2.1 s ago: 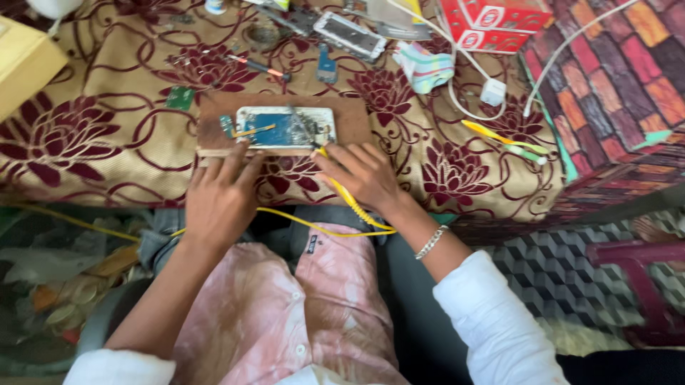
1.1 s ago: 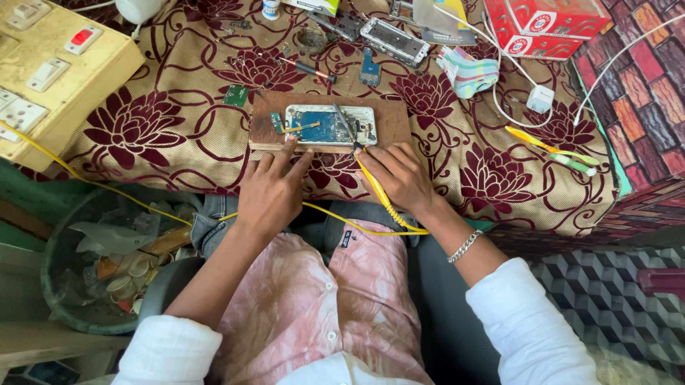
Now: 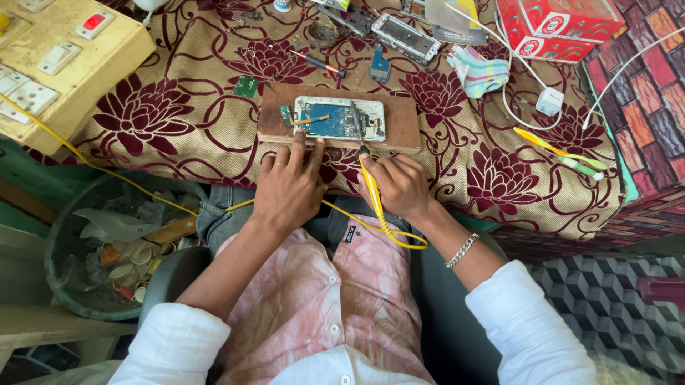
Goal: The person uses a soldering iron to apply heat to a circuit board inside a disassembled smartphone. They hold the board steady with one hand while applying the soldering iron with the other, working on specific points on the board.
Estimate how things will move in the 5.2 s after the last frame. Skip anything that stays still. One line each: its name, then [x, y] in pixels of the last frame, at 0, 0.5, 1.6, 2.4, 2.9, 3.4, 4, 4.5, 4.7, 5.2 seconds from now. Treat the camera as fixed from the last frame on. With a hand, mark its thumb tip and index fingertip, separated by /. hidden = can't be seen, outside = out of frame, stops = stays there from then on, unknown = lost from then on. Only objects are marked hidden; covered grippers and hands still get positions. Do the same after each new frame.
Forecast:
yellow soldering iron: [367, 171] [366, 180] [371, 175] [426, 123] [424, 125] [427, 125] [454, 139] [464, 175] [463, 190] [480, 229]
left hand: [324, 191]/[319, 138] [324, 192]/[320, 139] [310, 186]/[328, 139] [314, 186]/[321, 142] [310, 190]/[321, 152] [311, 186]/[324, 154] [307, 189]/[323, 166] [305, 180]/[302, 153] [304, 187]/[295, 159] [274, 219]/[273, 206]
right hand: [361, 174]/[364, 155] [359, 181]/[365, 170] [364, 175]/[371, 172] [453, 115]/[429, 116] [432, 122]/[423, 115] [447, 120]/[430, 117] [489, 119]/[458, 133] [508, 159]/[465, 172] [508, 180]/[465, 188] [537, 225]/[482, 226]

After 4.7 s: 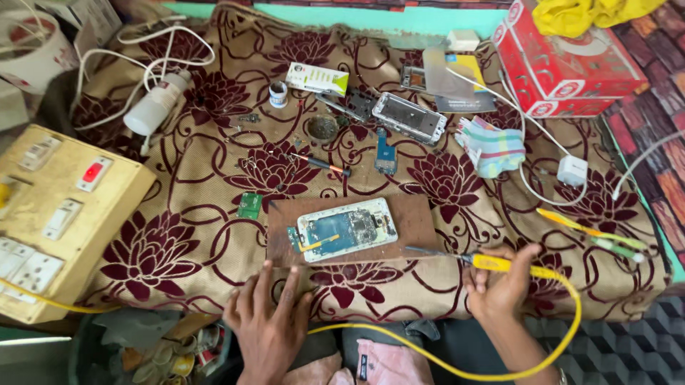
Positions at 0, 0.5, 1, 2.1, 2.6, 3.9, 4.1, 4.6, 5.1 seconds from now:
yellow soldering iron: [487, 262] [510, 301] [461, 253] [443, 228] [445, 226] [444, 225] [440, 219] [442, 215] [440, 223]
left hand: [307, 294]/[293, 268] [280, 327]/[276, 317] [269, 336]/[278, 324] outside outside outside outside outside outside
right hand: [540, 254]/[490, 259] [579, 302]/[512, 299] [511, 247]/[464, 243] [448, 235]/[436, 220] [445, 232]/[433, 215] [444, 231]/[430, 223] [446, 228]/[430, 217] [451, 228]/[440, 201] [448, 234]/[435, 209]

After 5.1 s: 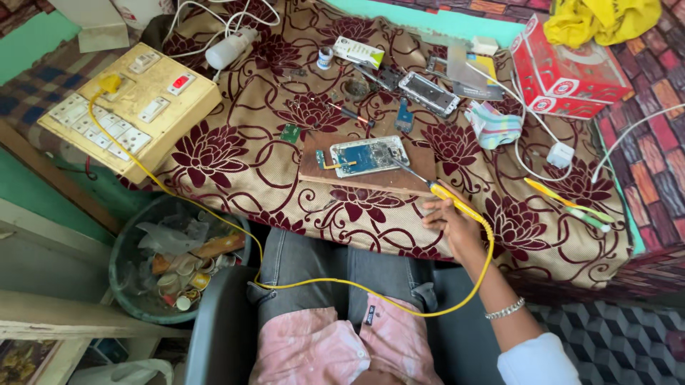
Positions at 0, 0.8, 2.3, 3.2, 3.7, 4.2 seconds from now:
right hand: [446, 197]/[439, 183] [442, 195]/[434, 181] [441, 198]/[432, 184] [434, 202]/[430, 184] [435, 205]/[431, 186] [446, 199]/[435, 185]

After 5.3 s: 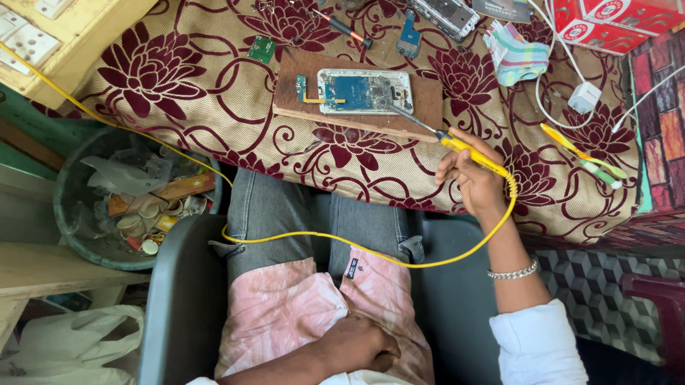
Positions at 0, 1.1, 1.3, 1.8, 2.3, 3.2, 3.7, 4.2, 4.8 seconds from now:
yellow soldering iron: [456, 144] [448, 148] [452, 148] [461, 153] [460, 153] [457, 154] [442, 155] [425, 172] [420, 176]
opened white smartphone with blue circuit board: [365, 92] [365, 92] [365, 92] [386, 101] [386, 100] [386, 105] [383, 101] [377, 100] [369, 97]
left hand: [389, 362]/[394, 358] [390, 360]/[396, 355] [365, 300]/[375, 289] [335, 152]/[332, 114] [322, 126]/[324, 101] [346, 135]/[356, 117] [357, 143]/[359, 117] [354, 136]/[354, 117] [352, 132]/[349, 111]
right hand: [465, 149]/[451, 131] [467, 149]/[446, 136] [474, 147]/[449, 134] [483, 154]/[460, 139] [477, 156]/[457, 141] [471, 157]/[452, 142] [449, 160]/[442, 141] [416, 176]/[422, 159] [414, 176]/[419, 160]

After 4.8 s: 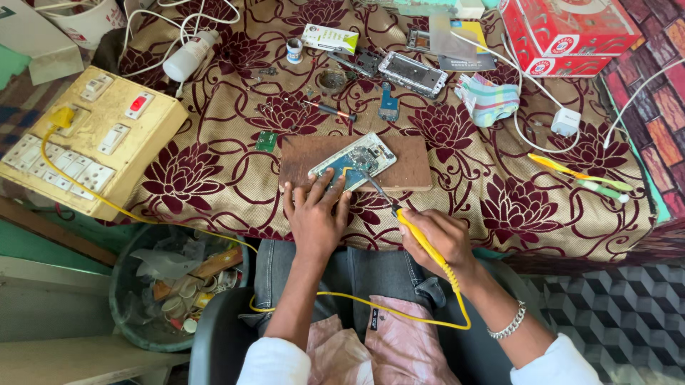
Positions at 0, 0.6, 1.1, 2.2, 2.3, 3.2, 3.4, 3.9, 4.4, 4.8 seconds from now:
yellow soldering iron: [410, 224] [418, 206] [421, 205] [428, 202] [429, 201] [430, 201] [425, 205] [407, 211] [406, 217] [402, 208]
right hand: [405, 224]/[405, 210] [419, 206]/[415, 199] [421, 207]/[421, 194] [435, 203]/[429, 197] [435, 204]/[430, 197] [428, 202]/[429, 190] [422, 208]/[423, 194] [400, 209]/[405, 197] [399, 221]/[403, 210] [396, 209]/[402, 202]

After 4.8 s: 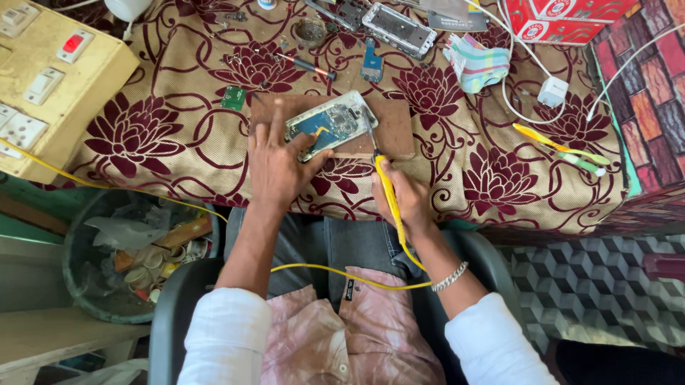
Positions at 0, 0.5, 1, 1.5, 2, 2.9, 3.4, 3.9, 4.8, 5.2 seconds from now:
yellow soldering iron: [383, 174] [383, 179] [381, 177] [380, 177] [376, 178] [397, 175] [398, 189] [404, 189] [439, 135] [421, 157]
left hand: [328, 156]/[310, 138] [328, 155]/[311, 135] [326, 153]/[310, 137] [326, 156]/[310, 140] [325, 157]/[309, 140] [322, 156]/[307, 140] [322, 157]/[306, 139] [320, 157]/[305, 141] [311, 179]/[309, 136] [290, 206]/[291, 178]
right hand: [377, 175]/[383, 167] [376, 180]/[383, 175] [373, 175]/[380, 172] [373, 178]/[378, 172] [367, 178]/[375, 165] [414, 178]/[398, 178] [417, 190]/[407, 183] [421, 194]/[411, 185] [451, 134]/[443, 126] [435, 165]/[424, 146]

